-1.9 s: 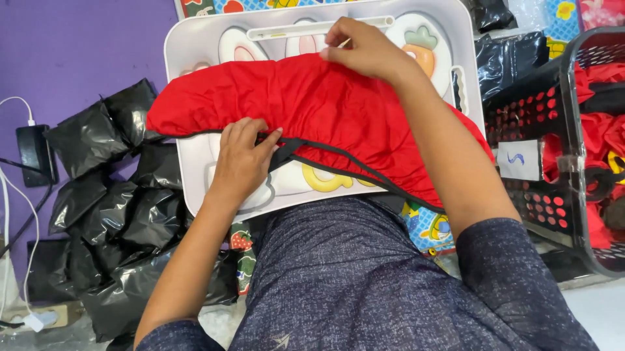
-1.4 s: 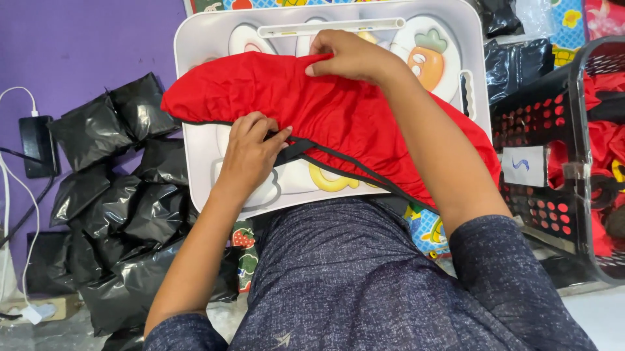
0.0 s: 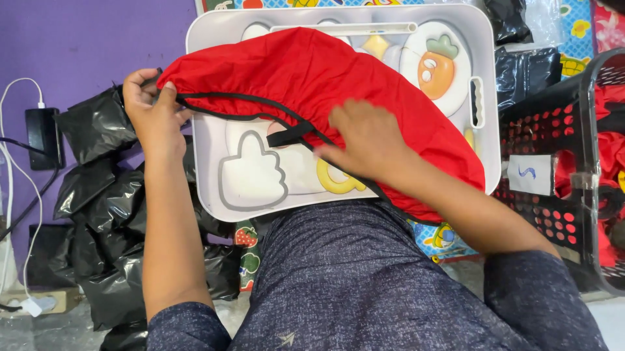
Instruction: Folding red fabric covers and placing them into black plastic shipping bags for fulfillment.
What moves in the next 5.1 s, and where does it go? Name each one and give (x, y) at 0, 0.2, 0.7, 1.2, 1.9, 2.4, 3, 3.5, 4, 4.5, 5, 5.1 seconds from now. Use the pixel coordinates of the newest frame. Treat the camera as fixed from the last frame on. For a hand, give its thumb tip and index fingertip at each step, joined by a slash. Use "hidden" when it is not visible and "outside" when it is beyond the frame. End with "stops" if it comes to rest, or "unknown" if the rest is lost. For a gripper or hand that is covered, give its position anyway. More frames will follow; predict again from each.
red fabric cover with black trim: (317, 83) (319, 98) (325, 101) (321, 88) (328, 90) (334, 82) (331, 75) (323, 75) (332, 83) (343, 87) (347, 89) (348, 88)
left hand: (166, 85)/(151, 74) (157, 90)/(144, 82) (158, 103)/(148, 90) (144, 108)/(127, 99) (130, 125)/(118, 113) (287, 154)/(288, 140) (301, 119)/(291, 119) (298, 137)/(285, 114) (276, 133)/(278, 121) (282, 130)/(278, 132) (282, 131)/(287, 119) (288, 132)/(288, 119)
right hand: (321, 154)/(337, 125) (352, 166)/(358, 153) (369, 173)/(369, 149) (430, 133)/(429, 122) (444, 154)/(445, 155) (364, 141)/(365, 133) (325, 107)/(325, 104) (332, 111)/(330, 109) (326, 125)/(321, 119) (324, 136)/(323, 130) (415, 149)/(415, 143) (421, 154)/(420, 149)

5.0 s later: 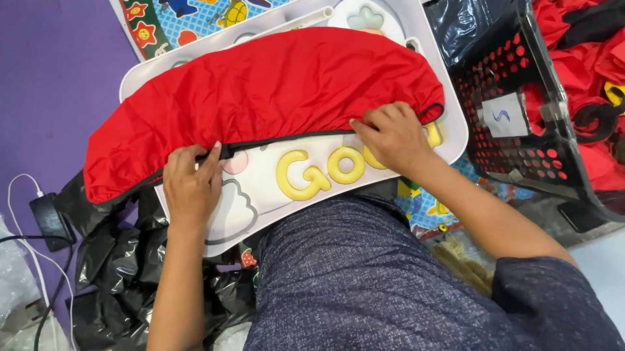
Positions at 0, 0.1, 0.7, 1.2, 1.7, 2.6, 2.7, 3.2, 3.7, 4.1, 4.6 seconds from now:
red fabric cover with black trim: (264, 96) (265, 95) (266, 98) (271, 88) (252, 95) (247, 104) (247, 104) (240, 102) (236, 103) (241, 103) (243, 105)
small green scouring pad: hidden (409, 180) (405, 176) (435, 145) (466, 112) (329, 113) (364, 59) (333, 94) (306, 80) (281, 91) (308, 39)
left hand: (221, 157)/(220, 145) (227, 157)/(222, 144) (224, 160)/(226, 148) (258, 148)/(272, 125) (371, 158)/(378, 131) (368, 198)/(374, 166) (372, 201)/(381, 168) (337, 177)/(342, 164) (314, 179)/(307, 138) (320, 182)/(312, 143) (322, 188)/(315, 147)
right hand: (355, 130)/(354, 123) (364, 131)/(363, 126) (410, 183)/(409, 179) (411, 175)/(415, 172) (472, 125)/(471, 120) (343, 119)/(349, 116) (381, 56)/(382, 50) (336, 113)/(331, 94) (320, 95)/(302, 81) (307, 92)/(287, 85) (329, 44)/(326, 36)

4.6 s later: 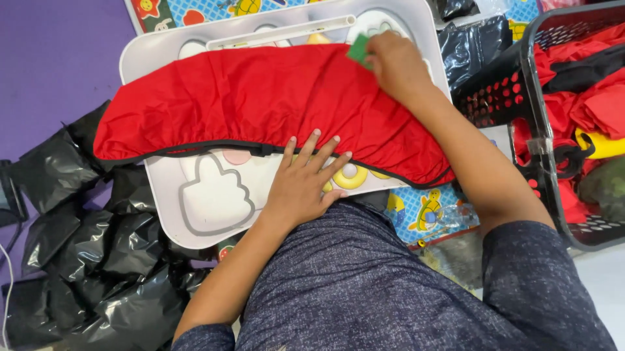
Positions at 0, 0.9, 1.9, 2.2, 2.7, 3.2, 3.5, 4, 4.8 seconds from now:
red fabric cover with black trim: (278, 99) (310, 99) (308, 101) (316, 95) (319, 100) (317, 99) (317, 99) (317, 99) (328, 98)
small green scouring pad: (360, 51) (333, 6) (252, 55) (201, 125) (182, 49) (232, 122) (228, 119) (199, 116) (216, 89)
left hand: (346, 192)/(347, 152) (290, 172)/(274, 139) (230, 169)/(216, 137) (232, 169)/(219, 139) (233, 169)/(214, 135) outside outside outside (212, 172)/(196, 157)
right hand: (372, 59)/(372, 52) (336, 24)/(338, 17) (267, 61)/(260, 47) (223, 124)/(213, 117) (202, 62)/(191, 53) (244, 136)/(240, 128) (238, 132)/(231, 122) (215, 123)/(203, 115) (230, 91)/(225, 80)

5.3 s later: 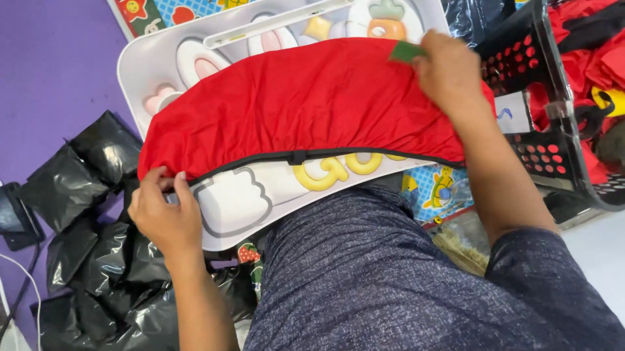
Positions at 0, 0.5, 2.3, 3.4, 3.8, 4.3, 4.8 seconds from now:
red fabric cover with black trim: (312, 102) (314, 111) (230, 36) (274, 102) (268, 100) (268, 95) (296, 91)
small green scouring pad: (407, 53) (488, 96) hidden (379, 82) (311, 98) (280, 104) (289, 51)
left hand: (180, 177)/(165, 170) (157, 171)/(134, 164) (123, 130)/(155, 103) (352, 175)/(352, 139) (365, 181)/(366, 142) (304, 162)/(289, 125) (342, 161)/(332, 120)
right hand: (421, 59)/(429, 49) (475, 96)/(478, 96) unknown

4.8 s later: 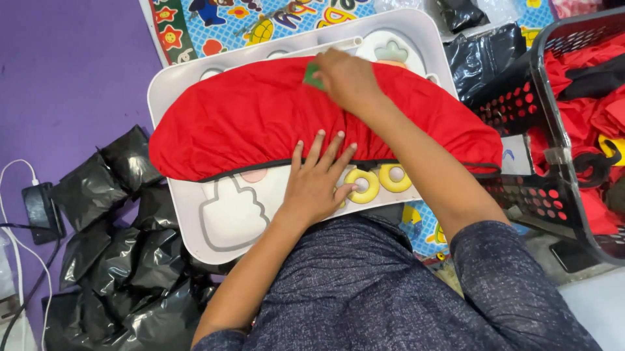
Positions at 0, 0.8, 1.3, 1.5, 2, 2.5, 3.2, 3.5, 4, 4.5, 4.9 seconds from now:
red fabric cover with black trim: (317, 112) (328, 112) (339, 112) (338, 116) (331, 115) (325, 122) (389, 109) (389, 98) (315, 119) (313, 120) (320, 119)
small green scouring pad: (314, 75) (239, 126) (212, 131) (339, 52) (475, 177) (424, 205) stops
left hand: (353, 183)/(347, 143) (174, 157)/(167, 149) (169, 165)/(172, 167) (167, 174)/(169, 177) (156, 183)/(156, 183) (150, 191)/(153, 194) (198, 179)/(187, 174) (233, 184)/(208, 161) (233, 189)/(238, 186) (241, 191)/(238, 181) (242, 187)/(241, 175)
right hand: (320, 79)/(318, 67) (245, 121)/(239, 113) (223, 132)/(218, 125) (343, 62)/(347, 47) (477, 177)/(476, 166) (478, 196)/(471, 190) (583, 87)/(612, 75) (536, 69)/(577, 61) (253, 182)/(248, 180) (250, 202)/(245, 200) (257, 197)/(254, 193)

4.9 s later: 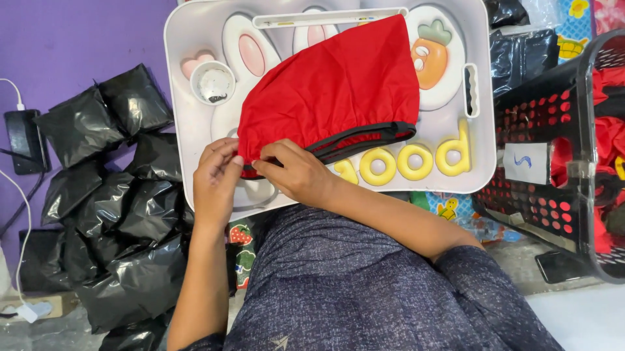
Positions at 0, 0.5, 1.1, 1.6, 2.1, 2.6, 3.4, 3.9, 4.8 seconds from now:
red fabric cover with black trim: (337, 96) (324, 100) (323, 97) (329, 88) (327, 90) (329, 91) (324, 97) (325, 97) (328, 81)
left hand: (240, 157)/(241, 144) (232, 154)/(230, 142) (243, 166)/(236, 150) (270, 183)/(260, 163) (273, 180)/(275, 165) (271, 126)/(259, 109) (272, 134)/(258, 101) (248, 143)/(274, 110) (292, 102)/(293, 104)
right hand: (259, 170)/(255, 166) (355, 140)/(371, 104) (359, 139)/(356, 120) (373, 112)/(356, 97) (379, 109)/(360, 101) (388, 110)/(362, 95) (312, 212)/(297, 164) (311, 202)/(312, 172) (372, 102)/(385, 77)

